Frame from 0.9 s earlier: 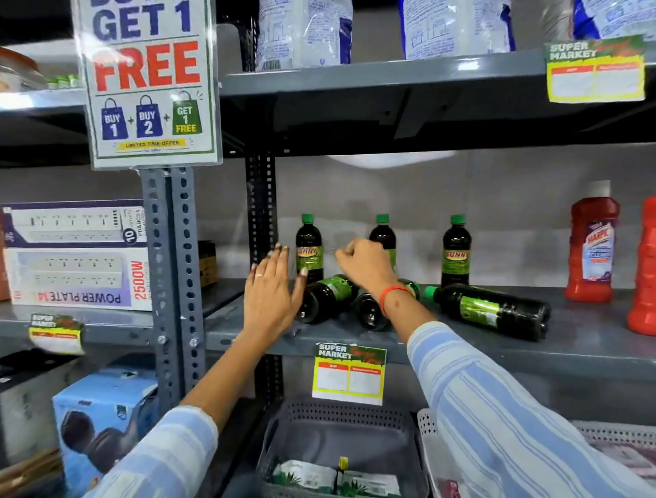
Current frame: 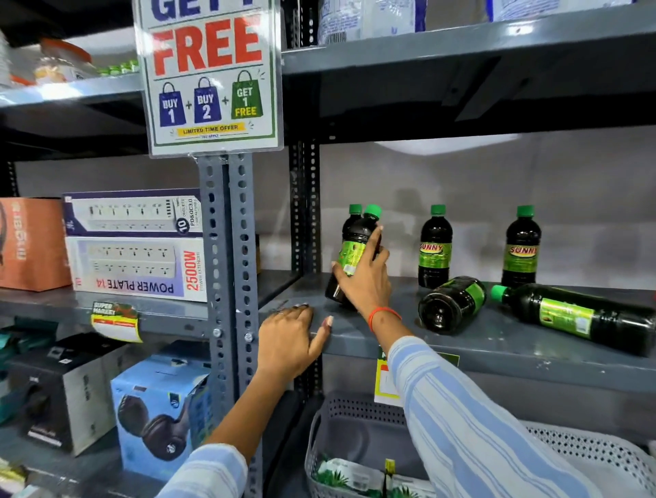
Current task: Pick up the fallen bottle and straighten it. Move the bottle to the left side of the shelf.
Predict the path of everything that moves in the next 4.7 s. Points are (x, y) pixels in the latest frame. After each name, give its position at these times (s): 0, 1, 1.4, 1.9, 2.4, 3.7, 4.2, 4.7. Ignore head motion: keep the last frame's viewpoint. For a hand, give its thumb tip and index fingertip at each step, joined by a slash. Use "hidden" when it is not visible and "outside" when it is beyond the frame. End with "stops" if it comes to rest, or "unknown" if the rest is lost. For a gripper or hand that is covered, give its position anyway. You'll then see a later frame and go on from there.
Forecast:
dark Sunny bottle with green cap: (354, 255) (335, 258) (334, 259) (324, 262) stops
dark Sunny bottle with green cap: (453, 303) (453, 303) (453, 303) (453, 303) (454, 307) (445, 262) (445, 261) (440, 267)
left hand: (325, 316)/(305, 326) (317, 318)/(301, 327) (320, 313)/(298, 299) (360, 318)/(327, 278) (433, 330)/(396, 335) (425, 332)/(392, 328) (426, 330)/(392, 329) (451, 325)/(411, 278)
right hand: (331, 266)/(378, 229) (317, 291)/(349, 264) (315, 295)/(332, 275) (366, 259)/(378, 248) (428, 284)/(446, 287) (423, 292)/(457, 265) (427, 293)/(441, 277) (438, 285)/(440, 271)

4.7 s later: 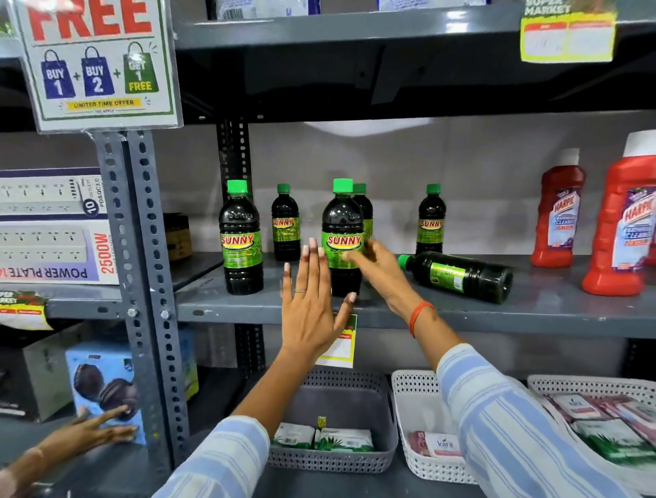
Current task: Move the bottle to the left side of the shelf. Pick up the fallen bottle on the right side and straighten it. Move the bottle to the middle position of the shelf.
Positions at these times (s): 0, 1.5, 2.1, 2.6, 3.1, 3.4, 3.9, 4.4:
dark Sunny bottle with green cap: (457, 276) (445, 239) (443, 239) (447, 241) (468, 242) stops
left hand: (351, 289)/(317, 250) (432, 293)/(409, 307) (431, 294)/(409, 309) (442, 289)/(412, 299) (471, 280)/(454, 276) (472, 278)/(453, 276) (427, 256)/(386, 221) (351, 285)/(347, 269)
right hand: (342, 256)/(348, 244) (433, 272)/(454, 250) (421, 269)/(439, 253) (432, 275)/(439, 258) (478, 277)/(475, 275) (476, 276)/(473, 274) (467, 252)/(489, 218) (360, 273)/(359, 260)

